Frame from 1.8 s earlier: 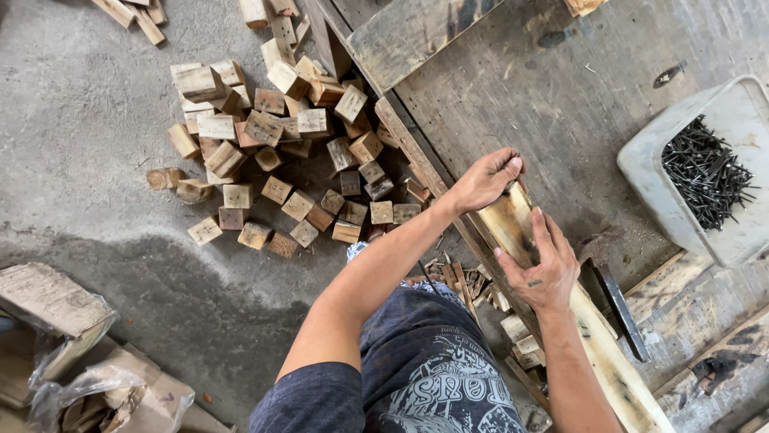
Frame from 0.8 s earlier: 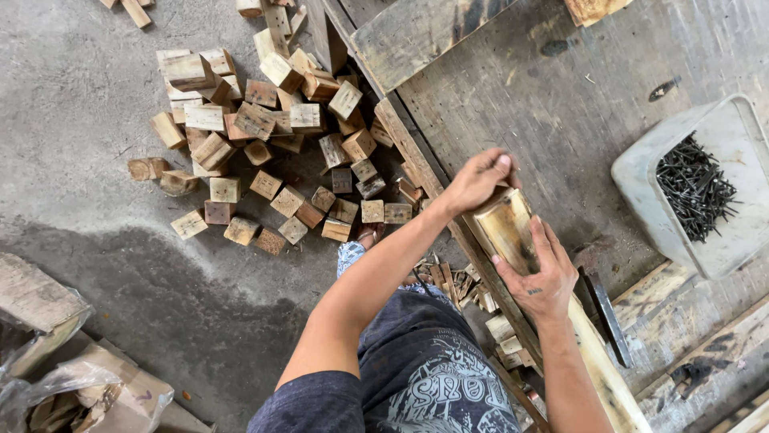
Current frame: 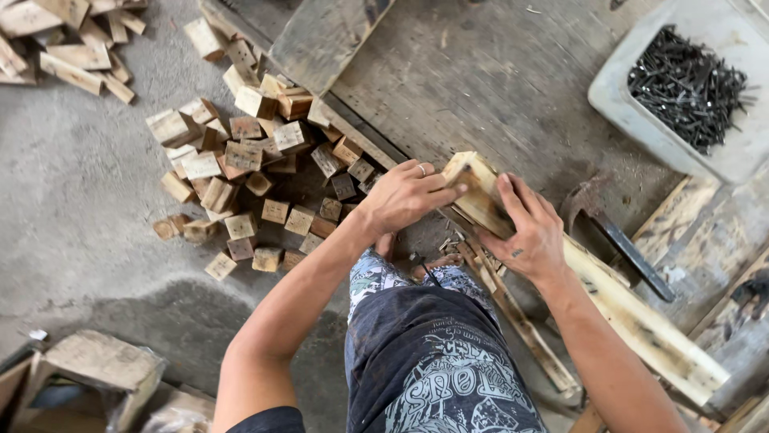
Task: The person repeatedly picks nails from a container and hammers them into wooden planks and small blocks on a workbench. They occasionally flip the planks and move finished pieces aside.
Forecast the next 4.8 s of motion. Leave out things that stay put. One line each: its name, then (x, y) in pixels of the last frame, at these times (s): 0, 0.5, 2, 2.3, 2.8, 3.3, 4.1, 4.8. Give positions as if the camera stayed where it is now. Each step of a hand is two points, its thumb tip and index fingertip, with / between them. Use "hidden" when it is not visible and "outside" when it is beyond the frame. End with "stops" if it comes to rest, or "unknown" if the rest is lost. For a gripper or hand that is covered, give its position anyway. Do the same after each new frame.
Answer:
long pale wooden plank: (589, 283) (591, 282) (585, 264) (585, 263) (582, 264) (582, 266) (588, 278) (596, 287)
small dark nail: hidden hidden (445, 207) (447, 208) (447, 200) (445, 190) (402, 168) (451, 190)
left hand: (434, 202)/(466, 186) (427, 209)/(456, 188) (449, 209)/(444, 204) (450, 211)/(444, 204) (445, 203)/(441, 198) (444, 196)/(441, 191) (411, 179)/(405, 165) (473, 190)/(470, 179)
right hand: (483, 233)/(503, 176) (475, 234)/(496, 177) (495, 236)/(523, 179) (495, 236)/(520, 177) (492, 234)/(519, 179) (492, 231)/(520, 180) (479, 225)/(508, 178) (473, 224)/(501, 176)

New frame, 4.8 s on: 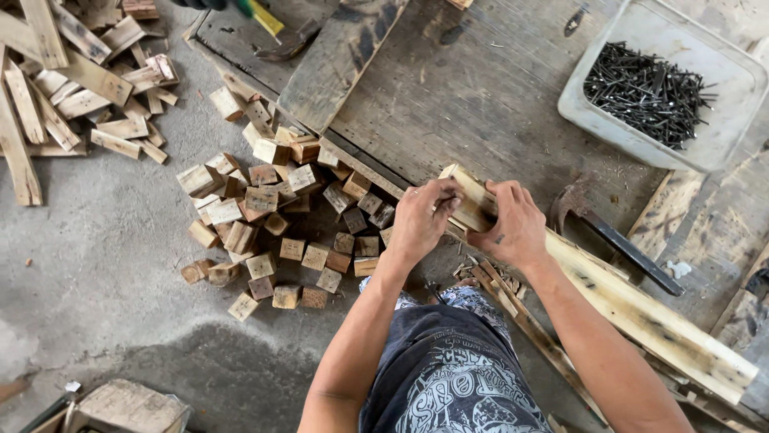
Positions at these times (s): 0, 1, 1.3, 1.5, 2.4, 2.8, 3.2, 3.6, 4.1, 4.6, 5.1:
long pale wooden plank: (595, 283) (582, 277) (582, 274) (580, 271) (604, 280) (597, 280) (568, 265) (576, 264) (570, 267) (572, 263) (566, 258)
rusty claw hammer with dark handle: (607, 231) (607, 231) (617, 209) (619, 229) (556, 252) (537, 254) (645, 322) (636, 378) (626, 354) (631, 355) (626, 368)
left hand: (462, 199)/(459, 190) (445, 200)/(442, 191) (447, 199)/(446, 190) (453, 199)/(452, 192) (456, 210)/(461, 199) (478, 171)/(476, 164) (486, 175)/(486, 177) (490, 170)/(490, 171) (490, 167)/(490, 174) (491, 162)/(493, 172) (487, 162)/(491, 170)
right hand: (471, 235)/(490, 188) (589, 236)/(603, 213) (609, 221)/(614, 209) (598, 244)/(604, 242) (544, 272)/(560, 265) (537, 281)/(553, 271) (560, 292)/(560, 287) (587, 316)/(574, 302) (668, 343)/(669, 330) (652, 335)/(656, 321) (588, 309)/(600, 298)

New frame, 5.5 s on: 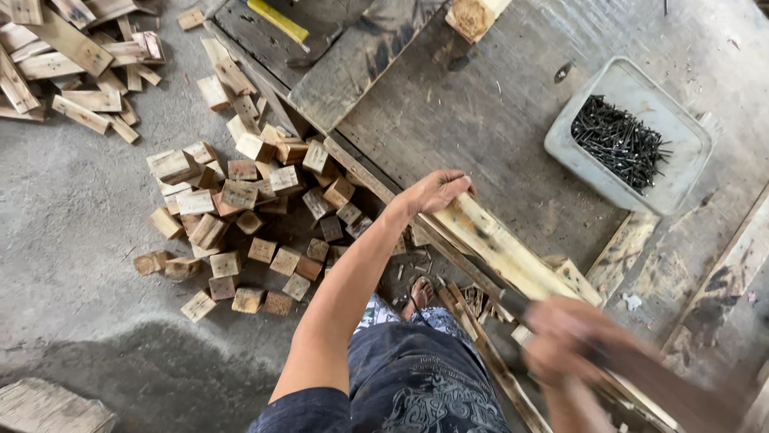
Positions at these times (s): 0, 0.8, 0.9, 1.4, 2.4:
long pale wooden plank: (538, 283) (544, 299) (550, 305) (534, 311) (540, 312)
rusty claw hammer with dark handle: (619, 358) (562, 312) (597, 344) (659, 361) hidden
left hand: (474, 180)/(474, 195) (475, 198)/(468, 193) (481, 225)/(469, 215) (462, 217)/(443, 210) (463, 199)/(445, 180)
right hand: (529, 300)/(538, 299) (541, 337)/(551, 340) (575, 362)/(575, 364) (643, 378)/(651, 384) unknown

